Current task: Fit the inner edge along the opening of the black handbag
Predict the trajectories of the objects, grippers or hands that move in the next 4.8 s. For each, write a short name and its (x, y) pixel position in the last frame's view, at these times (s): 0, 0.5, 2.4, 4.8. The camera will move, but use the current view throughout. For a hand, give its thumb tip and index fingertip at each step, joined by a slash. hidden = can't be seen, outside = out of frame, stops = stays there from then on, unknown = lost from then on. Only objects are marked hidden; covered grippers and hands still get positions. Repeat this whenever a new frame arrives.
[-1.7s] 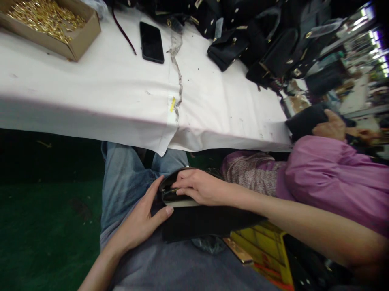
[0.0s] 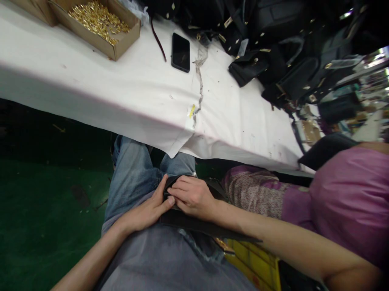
black handbag with plastic-wrapped handle: (202, 215) (202, 208) (161, 182) hidden
left hand: (172, 199)/(167, 176) (174, 203)/(170, 166) (115, 175)/(129, 167) unknown
right hand: (174, 196)/(168, 196) (173, 189)/(170, 191) (128, 173)/(129, 172) (79, 10)/(79, 22)

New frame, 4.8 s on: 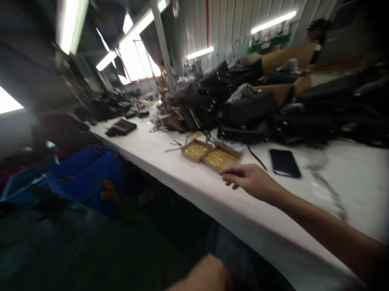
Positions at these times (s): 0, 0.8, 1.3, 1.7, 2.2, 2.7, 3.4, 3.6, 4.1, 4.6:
right hand: (226, 176)/(222, 176) outside outside outside outside outside outside outside outside outside

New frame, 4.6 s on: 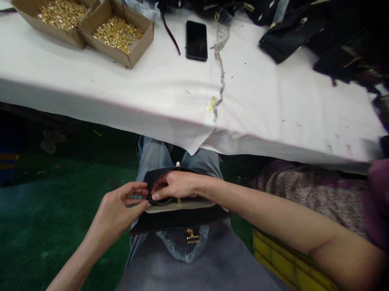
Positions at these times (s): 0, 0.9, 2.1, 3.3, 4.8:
black handbag with plastic-wrapped handle: (181, 205) (181, 205) (183, 208) (177, 214) (178, 209)
left hand: (151, 199)/(147, 186) (151, 200)/(145, 186) (152, 194)/(147, 188) (148, 195)/(151, 188) (150, 192)/(149, 177)
right hand: (154, 201)/(154, 199) (159, 206)/(156, 204) (160, 196)/(158, 199) (155, 191)/(153, 195) (157, 190)/(152, 185)

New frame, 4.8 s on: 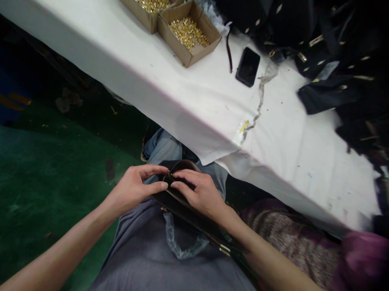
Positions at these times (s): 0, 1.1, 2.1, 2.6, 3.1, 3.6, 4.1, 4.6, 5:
black handbag with plastic-wrapped handle: (191, 210) (186, 209) (191, 210) (189, 209) (192, 206) (193, 196) (198, 197) (201, 194) (198, 193)
left hand: (169, 184)/(168, 170) (164, 183)/(167, 172) (170, 185)/(169, 176) (162, 180)/(158, 189) (163, 177)/(164, 181) (165, 170)/(166, 172) (172, 163)/(168, 167) (177, 163)/(174, 166) (176, 160)/(173, 161)
right hand: (174, 185)/(171, 178) (174, 181)/(171, 177) (179, 176)/(176, 177) (174, 176)/(171, 177) (174, 175)/(172, 175) (176, 169)/(171, 168) (179, 167)/(175, 165) (182, 167)/(183, 165) (185, 163)/(178, 160)

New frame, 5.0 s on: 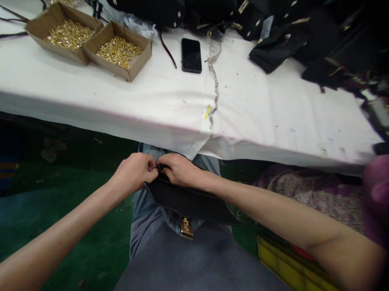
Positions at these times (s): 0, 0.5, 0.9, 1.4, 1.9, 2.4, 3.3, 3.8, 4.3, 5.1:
black handbag with plastic-wrapped handle: (185, 194) (183, 190) (186, 192) (185, 187) (187, 187) (187, 189) (186, 198) (185, 201) (188, 195) (189, 205)
left hand: (154, 171)/(152, 172) (154, 171)/(153, 171) (153, 172)/(151, 173) (155, 170)/(149, 174) (155, 170)/(151, 173) (154, 170)/(151, 173) (149, 178)/(150, 181) (151, 179)/(148, 182) (157, 177)/(155, 177) (156, 191)/(150, 178)
right hand: (165, 170)/(157, 170) (166, 169)/(156, 160) (168, 170)/(157, 164) (166, 170)/(158, 166) (166, 172)/(160, 165) (165, 171)/(159, 166) (164, 178)/(157, 173) (161, 179)/(155, 174) (163, 173)/(153, 169) (163, 172)/(152, 175)

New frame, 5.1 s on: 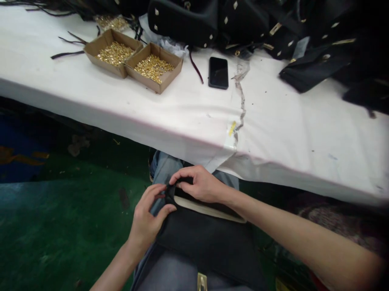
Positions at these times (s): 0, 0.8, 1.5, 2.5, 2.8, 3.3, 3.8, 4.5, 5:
black handbag with plastic-wrapped handle: (208, 226) (191, 227) (186, 228) (197, 234) (197, 235) (198, 239) (197, 240) (198, 242) (200, 243)
left hand: (173, 204)/(167, 189) (167, 215)/(163, 199) (164, 217)/(163, 201) (170, 219)/(168, 204) (171, 219)/(169, 204) (172, 218)/(171, 203) (171, 218)/(170, 204) (172, 221)/(172, 208) (169, 215)/(172, 211)
right hand: (181, 185)/(170, 186) (169, 196)/(164, 192) (166, 198)/(165, 192) (171, 198)/(170, 193) (171, 208)/(165, 194) (177, 204)/(172, 200) (174, 207)/(169, 199) (174, 205)/(174, 204) (178, 206)/(173, 204)

